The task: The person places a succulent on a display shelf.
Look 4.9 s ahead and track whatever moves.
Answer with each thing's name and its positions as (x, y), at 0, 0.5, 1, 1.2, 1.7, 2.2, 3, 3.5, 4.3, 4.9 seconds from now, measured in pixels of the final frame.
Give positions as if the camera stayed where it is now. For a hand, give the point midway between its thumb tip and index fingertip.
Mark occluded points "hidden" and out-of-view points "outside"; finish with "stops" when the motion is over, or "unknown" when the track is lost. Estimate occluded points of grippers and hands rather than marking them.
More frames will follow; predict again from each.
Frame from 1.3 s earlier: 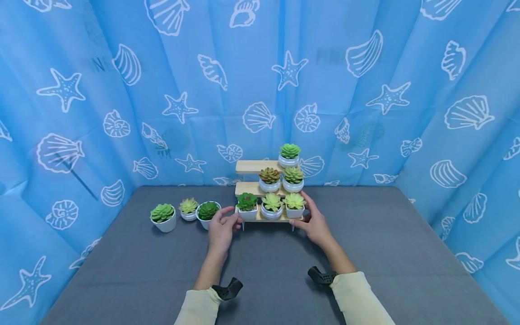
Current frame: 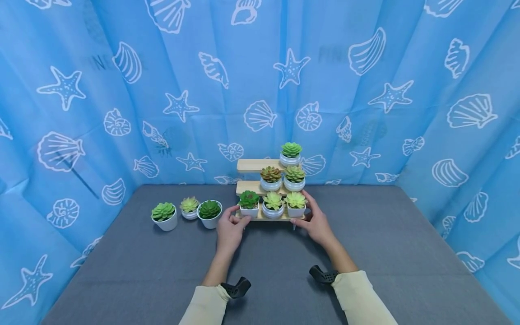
dark green succulent in round white pot: (209, 213) (209, 213) (209, 213) (209, 213) (209, 214) (207, 216) (213, 216) (214, 216) (217, 207) (224, 183)
left hand: (250, 211) (244, 210) (226, 204) (218, 203) (207, 206) (211, 208) (215, 210) (218, 211) (221, 201) (229, 176)

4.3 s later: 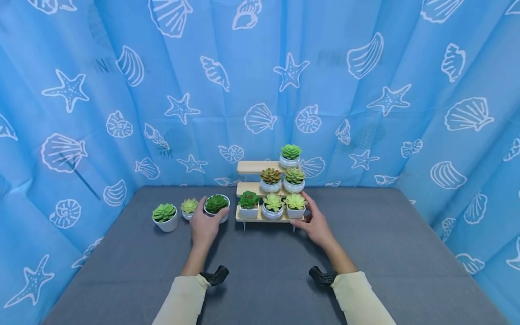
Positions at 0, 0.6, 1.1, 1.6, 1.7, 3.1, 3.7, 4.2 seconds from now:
dark green succulent in round white pot: (217, 208) (224, 185) (234, 181) (240, 179) (240, 179) (247, 180) stops
left hand: (221, 202) (229, 178) (238, 175) (240, 174) (240, 175) (239, 182) (228, 200) (218, 213)

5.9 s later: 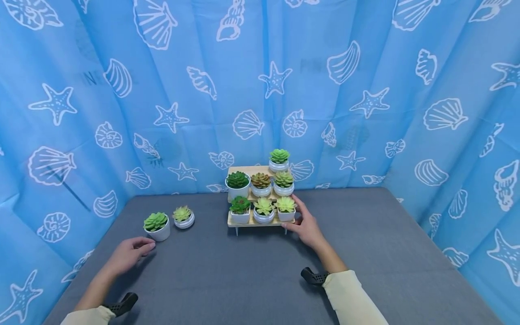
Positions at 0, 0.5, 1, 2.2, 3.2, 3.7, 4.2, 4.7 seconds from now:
bright green succulent in round white pot: (157, 226) (157, 226) (158, 224) (158, 223) (152, 208) (155, 203) (163, 192) (182, 178)
left hand: (159, 244) (152, 229) (159, 224) (160, 219) (155, 205) (156, 200) (163, 188) (184, 174)

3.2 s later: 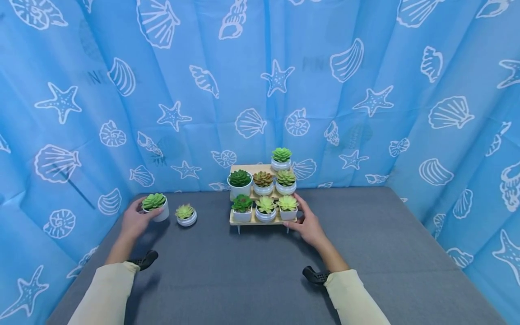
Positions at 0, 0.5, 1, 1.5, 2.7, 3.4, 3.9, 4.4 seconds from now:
bright green succulent in round white pot: (155, 206) (158, 201) (166, 190) (185, 176) (210, 168) (222, 163) (227, 161) (231, 160)
left hand: (158, 203) (159, 199) (166, 187) (186, 173) (212, 164) (224, 159) (229, 157) (230, 159)

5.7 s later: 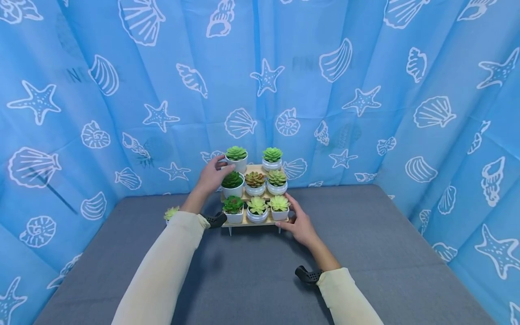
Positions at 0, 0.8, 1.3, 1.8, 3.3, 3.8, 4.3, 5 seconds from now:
bright green succulent in round white pot: (236, 159) (246, 159) stops
left hand: (234, 160) (243, 161) (246, 162) (240, 164) (189, 202) (182, 214) (176, 219) (166, 217)

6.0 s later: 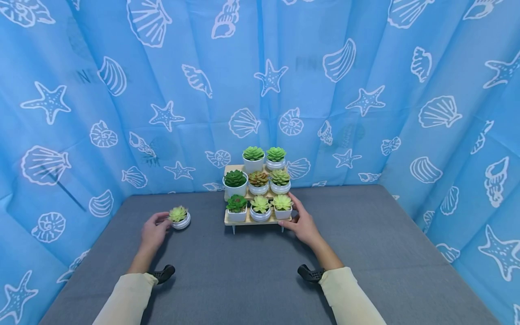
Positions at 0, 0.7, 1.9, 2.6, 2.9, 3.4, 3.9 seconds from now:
left hand: (174, 217) (182, 218) (185, 218) (186, 221) (184, 221) (180, 219) (176, 213)

